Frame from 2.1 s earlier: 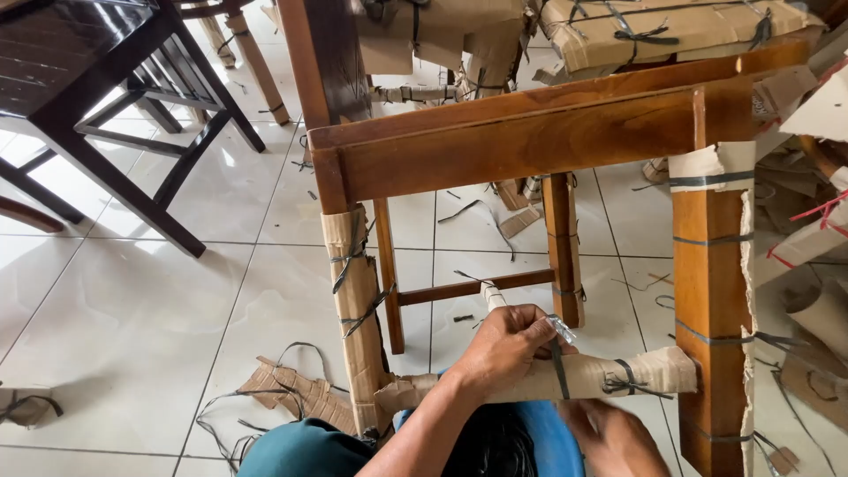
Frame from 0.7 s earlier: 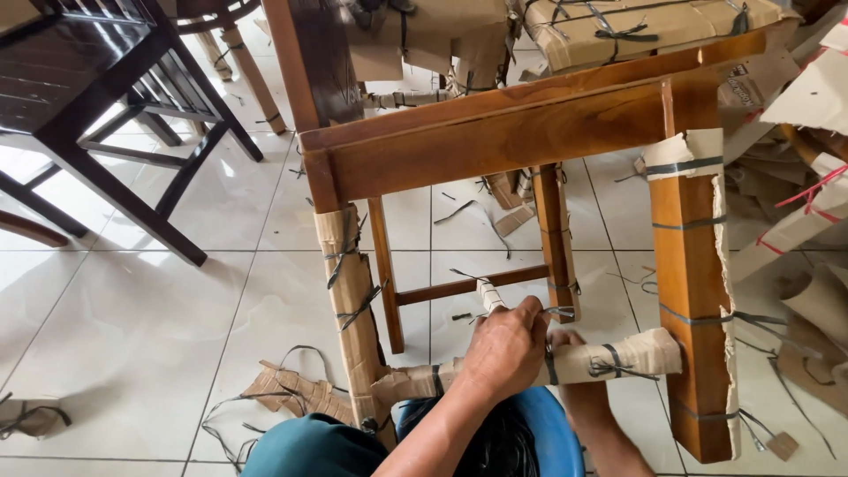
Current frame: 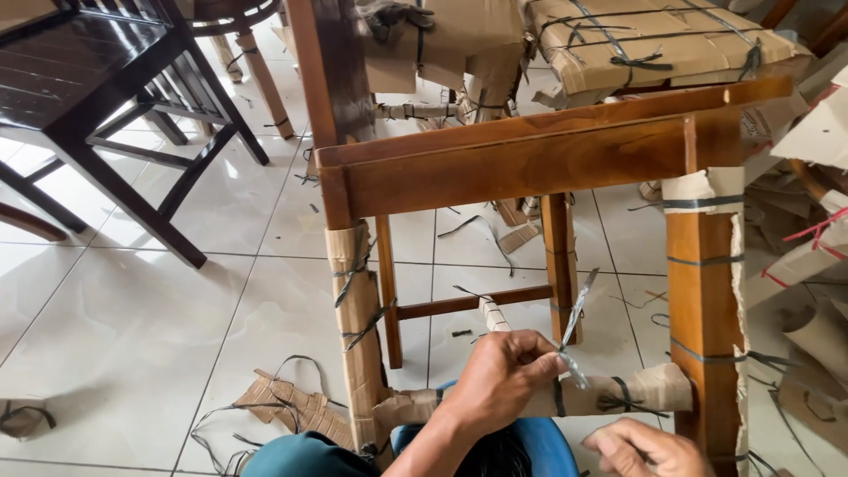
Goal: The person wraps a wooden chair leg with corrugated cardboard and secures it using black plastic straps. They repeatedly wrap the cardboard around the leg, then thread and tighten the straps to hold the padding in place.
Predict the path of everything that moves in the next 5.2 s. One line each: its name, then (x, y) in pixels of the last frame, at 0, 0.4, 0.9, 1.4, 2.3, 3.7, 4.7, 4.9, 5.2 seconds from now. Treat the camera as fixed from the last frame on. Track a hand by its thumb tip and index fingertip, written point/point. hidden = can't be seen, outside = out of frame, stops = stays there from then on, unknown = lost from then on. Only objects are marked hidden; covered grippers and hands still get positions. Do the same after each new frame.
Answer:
black plastic strap: (564, 360) (577, 372) (571, 388) (590, 388) (577, 401) (572, 374) (575, 401) (591, 386) (577, 378)
left hand: (566, 359)/(561, 376) (577, 367)/(580, 367) (568, 379)/(570, 364) (562, 400)/(577, 373) (545, 421)/(593, 388) (568, 359)/(567, 374) (567, 375)/(587, 375) (567, 411)/(585, 420) (589, 391)/(586, 400)
right hand: (601, 429)/(584, 449) (568, 389)/(574, 393) (590, 401)/(572, 385) (594, 381)/(601, 381) (599, 391)/(583, 411) (572, 393)/(578, 404) (590, 412)/(603, 374) (603, 391)/(618, 368) (588, 403)/(581, 348)

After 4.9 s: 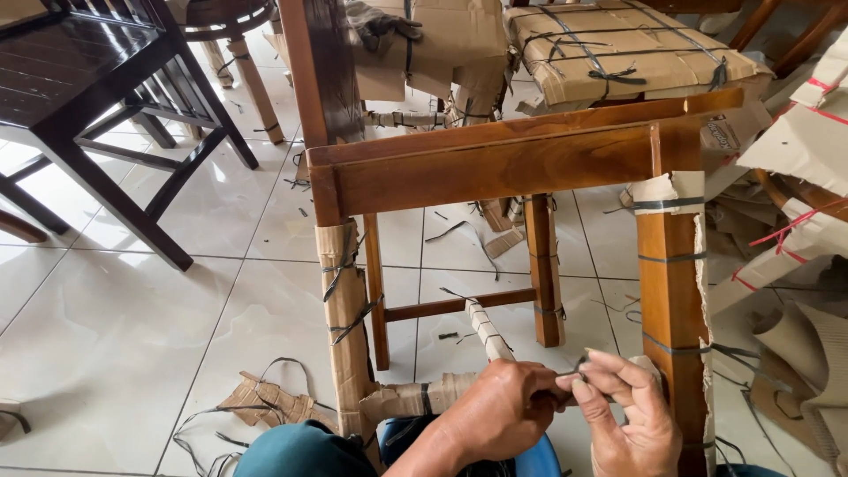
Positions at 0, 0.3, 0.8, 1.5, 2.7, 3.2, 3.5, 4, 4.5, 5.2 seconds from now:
black plastic strap: (567, 376) (555, 369) (548, 371) (541, 370) (544, 380) (551, 388) (566, 395) (543, 380) (548, 382) (544, 387)
left hand: (545, 400)/(562, 409) (565, 380)/(563, 389) (543, 363)/(523, 382) (540, 345)/(537, 350) (545, 350)/(505, 380) (552, 391)/(552, 379) (573, 400)/(589, 388) (546, 354)/(531, 378) (554, 396)/(526, 414) (529, 310)/(529, 334)
right hand: (578, 380)/(592, 359) (565, 391)/(559, 341) (549, 395)/(563, 355) (555, 380)/(548, 373) (548, 395)/(552, 369) (564, 386)/(550, 396) (572, 389)/(561, 390) (560, 393)/(550, 379) (560, 380)/(543, 400) (565, 436)/(562, 436)

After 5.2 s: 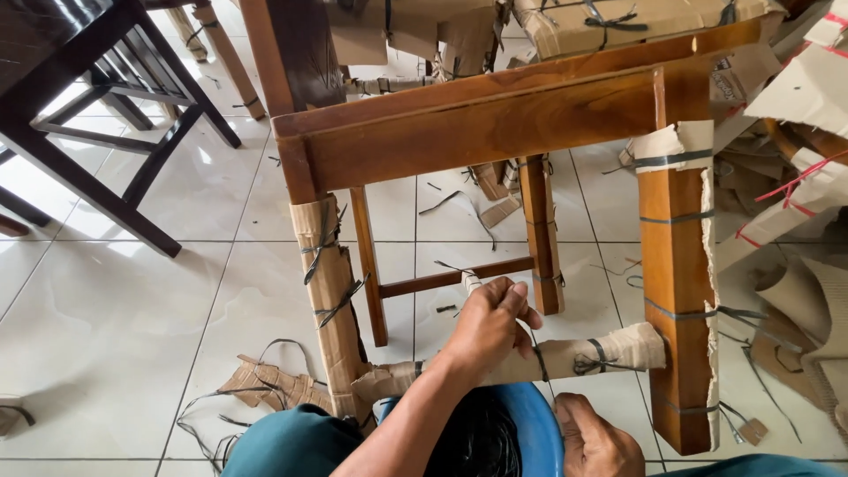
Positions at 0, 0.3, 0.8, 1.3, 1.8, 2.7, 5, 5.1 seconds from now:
left hand: (521, 282)/(522, 307) (527, 283)/(525, 310) (492, 286)/(482, 291) (528, 357)/(527, 358) (557, 377)/(538, 340) (404, 286)/(371, 250) (352, 252)/(339, 258) (353, 255)/(338, 260)
right hand: (562, 407)/(559, 408) (558, 415)/(552, 407) (598, 442)/(586, 406) (678, 333)/(711, 284) (700, 317)/(719, 280) (697, 314)/(702, 287) unknown

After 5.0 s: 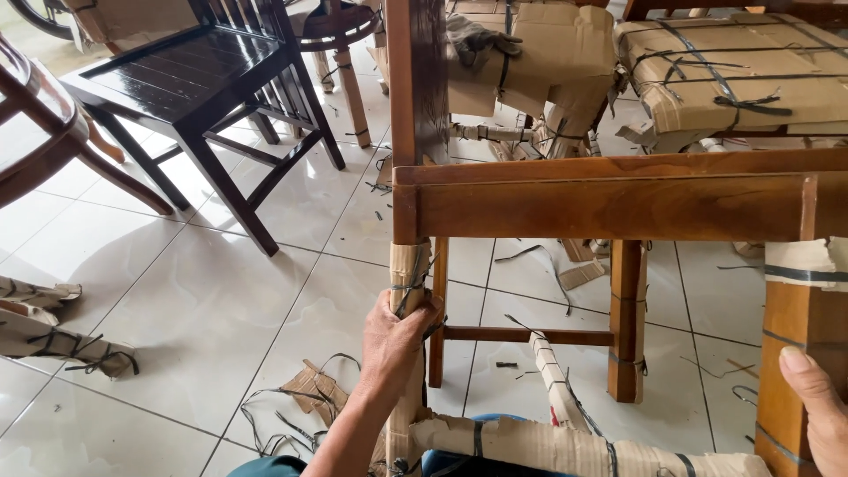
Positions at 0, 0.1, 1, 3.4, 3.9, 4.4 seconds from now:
brown wooden chair: (596, 212) (599, 211) (595, 208) (606, 192) (615, 164) (619, 161)
left hand: (437, 304)/(423, 305) (437, 306)/(422, 307) (434, 299)/(424, 304) (448, 289)/(426, 295) (540, 258)/(517, 248) (590, 230)/(557, 225)

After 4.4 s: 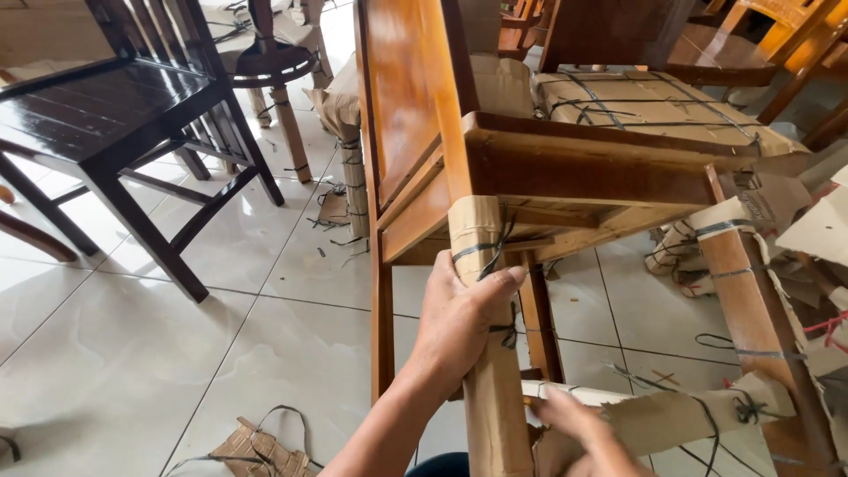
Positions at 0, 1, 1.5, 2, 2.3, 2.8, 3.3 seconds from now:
brown wooden chair: (537, 205) (519, 203) (525, 197) (523, 208) (526, 208) (507, 212) (496, 213)
left hand: (516, 271)/(487, 265) (415, 403)/(384, 376) (436, 391)/(395, 368) (433, 391)/(391, 366) (426, 392)/(383, 367) (418, 391)/(366, 359) (413, 398)/(357, 356)

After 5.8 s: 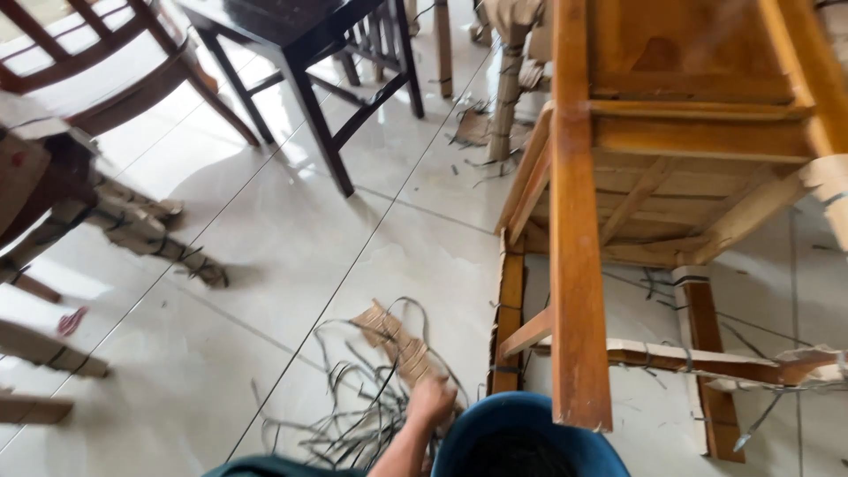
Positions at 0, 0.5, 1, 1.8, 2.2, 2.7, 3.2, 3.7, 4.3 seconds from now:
corrugated cardboard strip: (401, 347) (410, 316) (398, 250) (621, 226) (615, 219) (606, 235) (594, 260) (595, 263) (590, 251)
left hand: (452, 385)/(447, 377) (405, 319)/(402, 314) (416, 323)/(413, 280) (536, 243)/(546, 231) (591, 236)/(573, 235) (561, 256)/(547, 271) (574, 275)/(550, 275) (576, 276)/(550, 244) (617, 307)/(550, 243)

